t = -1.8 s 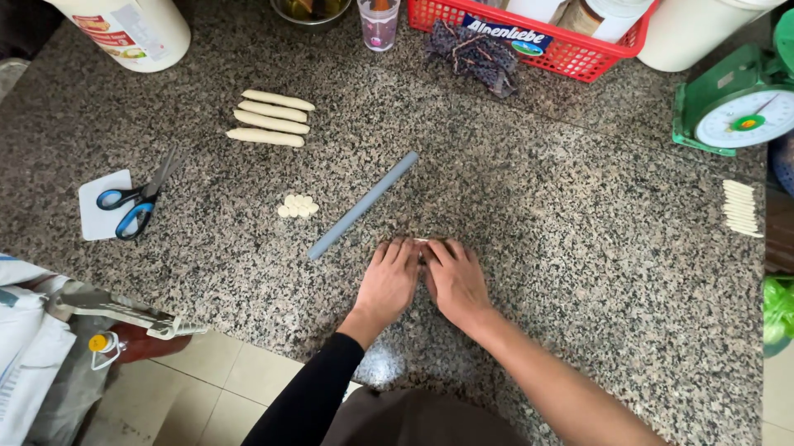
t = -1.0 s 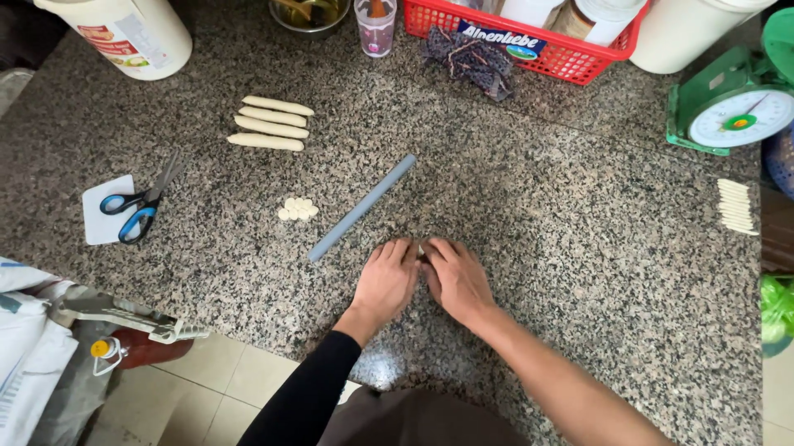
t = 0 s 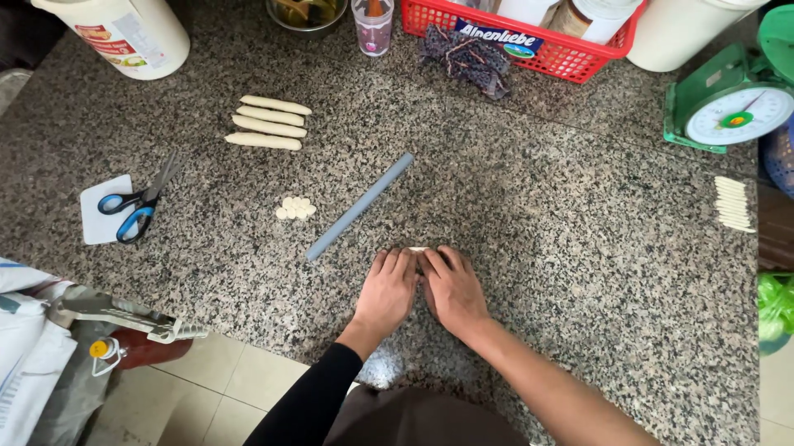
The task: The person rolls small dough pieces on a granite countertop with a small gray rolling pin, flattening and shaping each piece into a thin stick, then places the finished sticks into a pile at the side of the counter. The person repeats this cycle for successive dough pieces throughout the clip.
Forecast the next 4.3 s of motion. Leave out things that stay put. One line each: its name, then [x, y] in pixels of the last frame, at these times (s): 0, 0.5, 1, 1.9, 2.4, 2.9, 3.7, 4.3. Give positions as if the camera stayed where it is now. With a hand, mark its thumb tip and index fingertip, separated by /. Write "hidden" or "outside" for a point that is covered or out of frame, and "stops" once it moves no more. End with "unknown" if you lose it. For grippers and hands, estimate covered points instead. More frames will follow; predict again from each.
small white dough piece: [418, 249] [419, 254] [420, 262] [423, 258] [426, 261] [427, 254] [431, 269] [432, 261]
left hand: [416, 279]/[410, 256] [414, 285]/[410, 260] [411, 266]/[412, 262] [425, 280]/[418, 247] [415, 283]/[413, 250] [421, 269]/[417, 237] [425, 300]/[420, 264] [419, 283]/[416, 251]
right hand: [425, 279]/[423, 256] [427, 285]/[424, 264] [432, 264]/[431, 252] [430, 284]/[429, 250] [435, 286]/[438, 253] [434, 272]/[437, 241] [432, 305]/[441, 271] [437, 286]/[449, 254]

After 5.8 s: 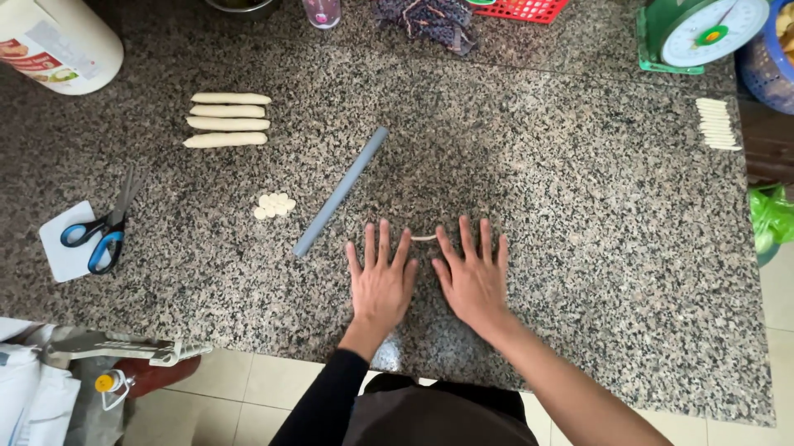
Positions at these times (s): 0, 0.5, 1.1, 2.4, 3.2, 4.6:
small white dough piece: [423, 238] [424, 239] [422, 233] [476, 229] [774, 182] [749, 143]
left hand: [412, 262]/[404, 231] [421, 269]/[412, 235] [412, 251]/[404, 220] [464, 238]/[462, 233] [781, 181]/[782, 173] [757, 135]/[755, 128]
right hand: [435, 261]/[439, 228] [430, 271]/[430, 238] [436, 254]/[438, 222] [504, 233]/[509, 229] outside outside

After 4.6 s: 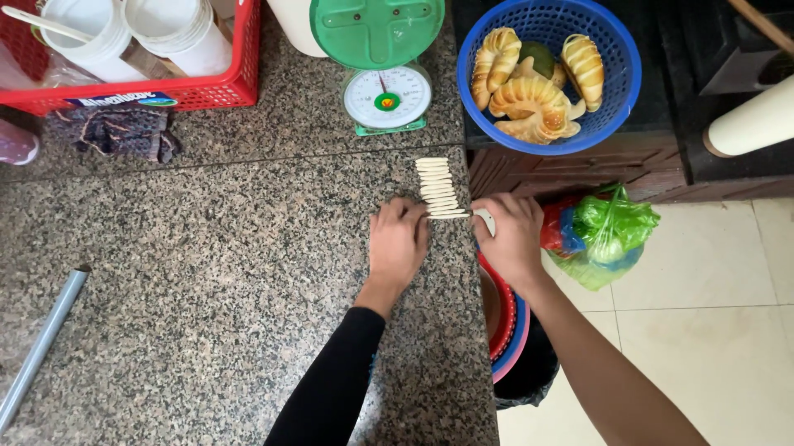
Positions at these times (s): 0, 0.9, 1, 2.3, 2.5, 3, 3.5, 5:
gray rolling pin: [40, 351] [40, 351] [40, 351] [20, 395] [32, 395] [67, 401] [30, 407] outside
small white dough piece: [448, 217] [441, 237] stops
small white dough piece: hidden hidden hidden outside outside [35, 427] outside hidden
left hand: [422, 224]/[424, 213] outside/[109, 426] outside/[43, 442] outside outside [22, 431]/[44, 423] [11, 429]/[10, 425] outside
right hand: [475, 219]/[475, 207] [178, 383]/[169, 360] [118, 401]/[119, 373] outside outside [45, 411]/[41, 378] outside outside

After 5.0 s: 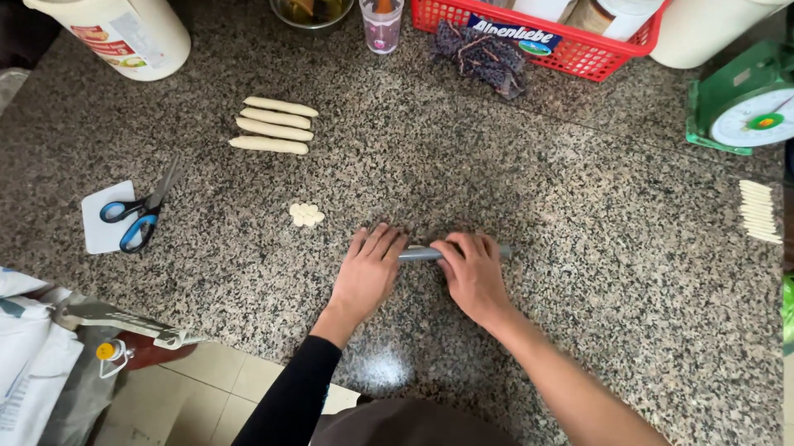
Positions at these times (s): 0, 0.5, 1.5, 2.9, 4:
gray rolling pin: [437, 253] [431, 240] [415, 231] [369, 221] [367, 223]
left hand: [397, 264]/[402, 234] [407, 231]/[399, 201] [397, 243]/[396, 218] [355, 247]/[357, 217] [413, 275]/[410, 244]
right hand: [442, 263]/[435, 245] [436, 226]/[440, 202] [440, 241]/[443, 221] [426, 284]/[424, 258] [424, 274]/[423, 253]

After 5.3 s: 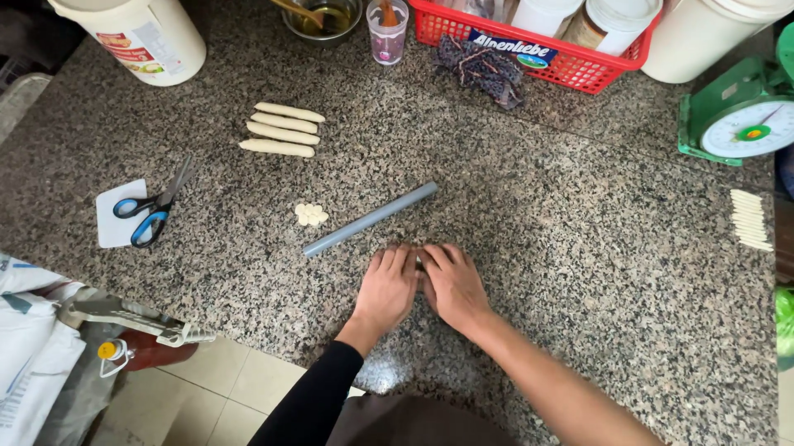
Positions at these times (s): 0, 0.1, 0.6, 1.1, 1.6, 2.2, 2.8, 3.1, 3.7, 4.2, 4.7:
small white dough piece: [419, 259] [416, 252] [415, 254] [417, 257] [418, 260] [416, 267] [420, 270] [426, 282] [432, 276] [434, 277] [433, 268]
left hand: [417, 276]/[410, 253] [418, 280]/[409, 256] [416, 283]/[409, 260] [415, 288]/[409, 263] [416, 287]/[410, 264] [413, 296]/[408, 270] [408, 279]/[411, 266] [412, 293]/[416, 274] [426, 302]/[425, 268] [418, 303]/[419, 268] [431, 286]/[427, 251]
right hand: [425, 276]/[423, 257] [422, 280]/[423, 259] [423, 284]/[421, 263] [423, 286]/[420, 267] [423, 287]/[422, 264] [421, 296]/[420, 276] [437, 278]/[434, 262] [440, 298]/[441, 281] [434, 305]/[439, 272] [442, 309]/[446, 274] [433, 290]/[439, 257]

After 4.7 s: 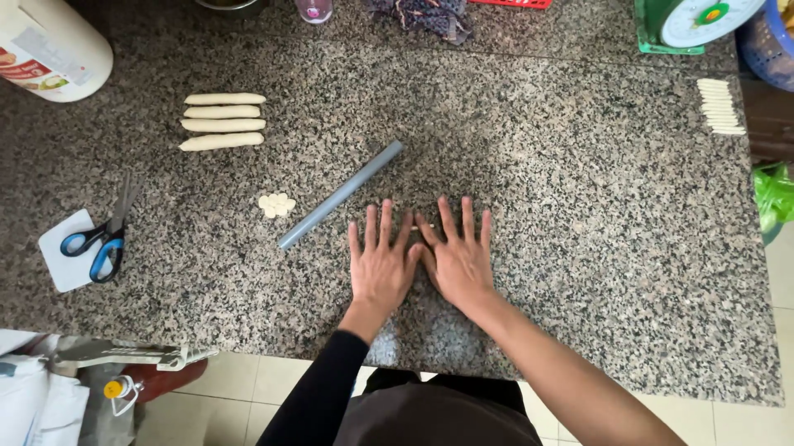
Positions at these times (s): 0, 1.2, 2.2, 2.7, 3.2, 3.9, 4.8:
left hand: [417, 247]/[405, 212] [415, 266]/[407, 231] [413, 242]/[405, 210] [406, 246]/[399, 213] [413, 243]/[405, 209] [410, 266]/[401, 229] [403, 238]/[401, 231]
right hand: [420, 251]/[418, 216] [431, 268]/[431, 231] [430, 248]/[429, 213] [434, 251]/[433, 217] [420, 247]/[418, 214] [433, 264]/[433, 229] [441, 235]/[443, 227]

